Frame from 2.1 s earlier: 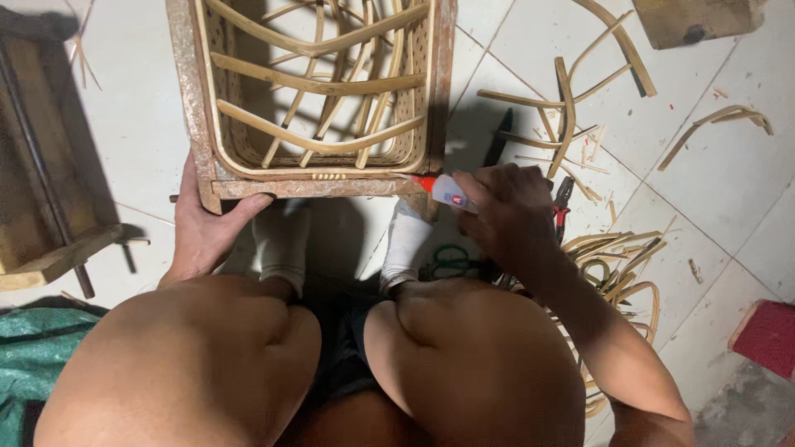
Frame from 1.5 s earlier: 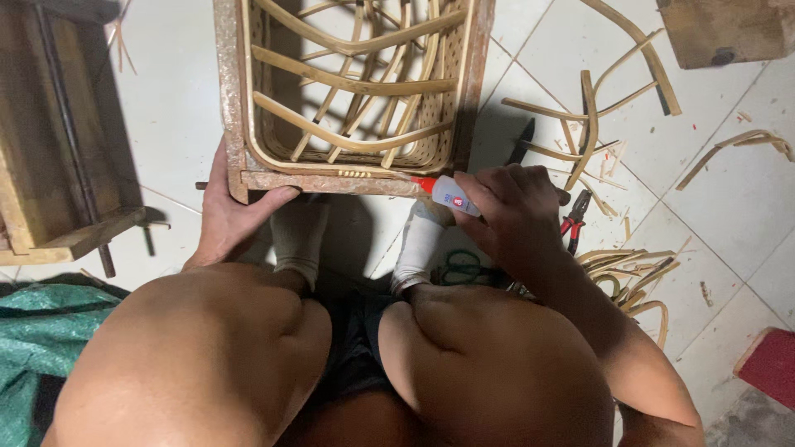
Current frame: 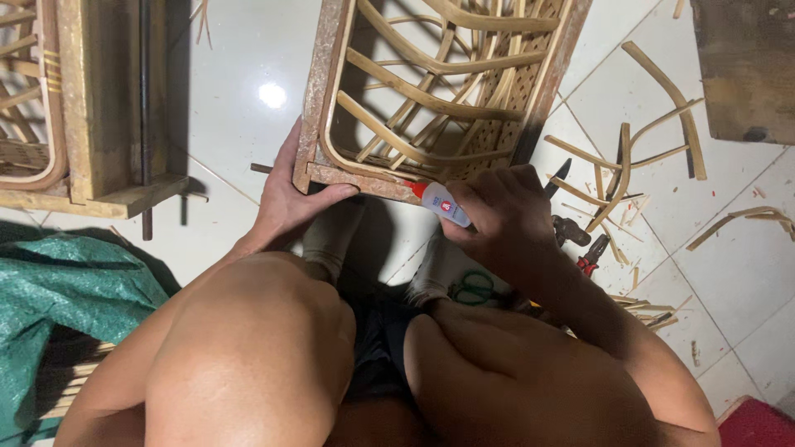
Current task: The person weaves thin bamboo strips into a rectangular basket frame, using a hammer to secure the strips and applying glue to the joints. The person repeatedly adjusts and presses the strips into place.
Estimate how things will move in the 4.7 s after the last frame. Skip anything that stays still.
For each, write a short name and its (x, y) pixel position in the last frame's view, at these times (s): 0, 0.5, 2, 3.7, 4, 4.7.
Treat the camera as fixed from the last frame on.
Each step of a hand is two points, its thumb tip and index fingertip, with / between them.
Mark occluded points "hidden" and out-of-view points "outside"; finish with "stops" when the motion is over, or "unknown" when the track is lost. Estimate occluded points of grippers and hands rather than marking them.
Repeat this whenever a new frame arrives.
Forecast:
small glue bottle with red nozzle: (440, 201) (422, 197) (339, 48) hidden outside outside
wooden mold frame holding a bamboo basket: (441, 72) (443, 70) (449, 37) (446, 25) stops
left hand: (351, 191)/(302, 117) (350, 193)/(301, 120) (329, 163)/(296, 123) stops
right hand: (452, 216)/(452, 191) (433, 211)/(432, 189) (358, 29)/(340, 6) unknown

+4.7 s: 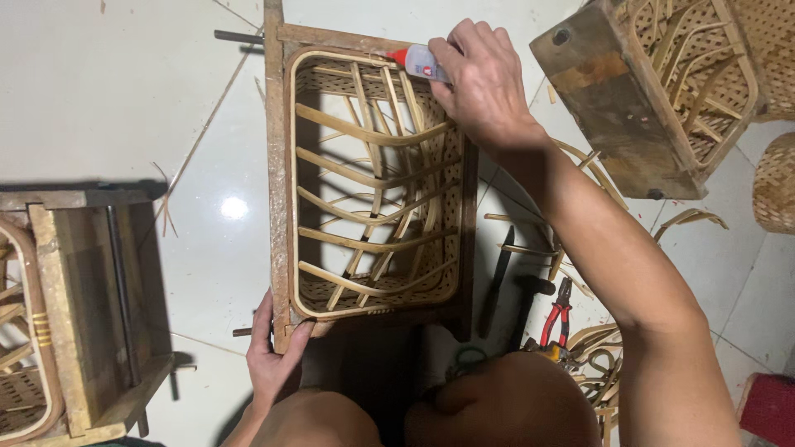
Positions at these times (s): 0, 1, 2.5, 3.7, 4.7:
small glue bottle with red nozzle: (421, 61) (516, 80) (497, 188) (487, 192) (482, 292)
wooden mold frame holding a bamboo basket: (375, 184) (362, 181) (346, 175) (348, 176) (354, 191)
left hand: (308, 326)/(272, 290) (300, 323)/(270, 294) stops
right hand: (437, 78)/(432, 43) (511, 109)/(514, 90) (494, 196)/(474, 201) (487, 198)/(471, 207) (476, 291)/(467, 300)

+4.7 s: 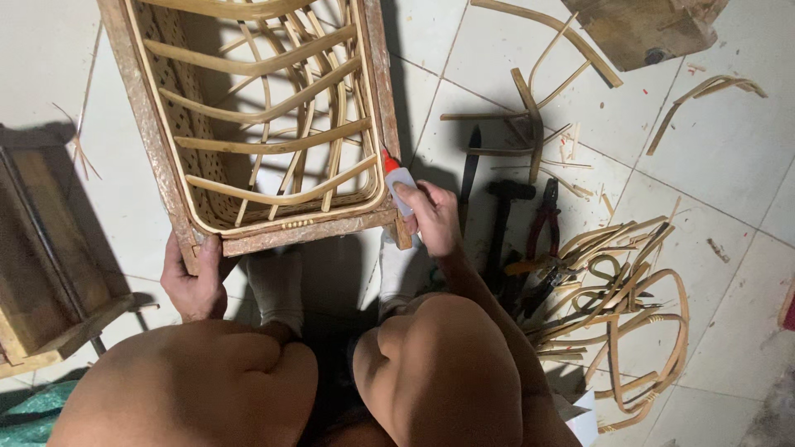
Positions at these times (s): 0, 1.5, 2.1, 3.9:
small glue bottle with red nozzle: (400, 184) (468, 177) (432, 165) (423, 180)
wooden mold frame holding a bamboo basket: (263, 97) (280, 106) (244, 98) (269, 104)
left hand: (213, 240)/(190, 219) (237, 264)/(180, 222) (139, 228)/(77, 219) unknown
right hand: (402, 188)/(398, 202) (443, 191)/(456, 177) (417, 172)/(430, 162) (382, 217)/(379, 189)

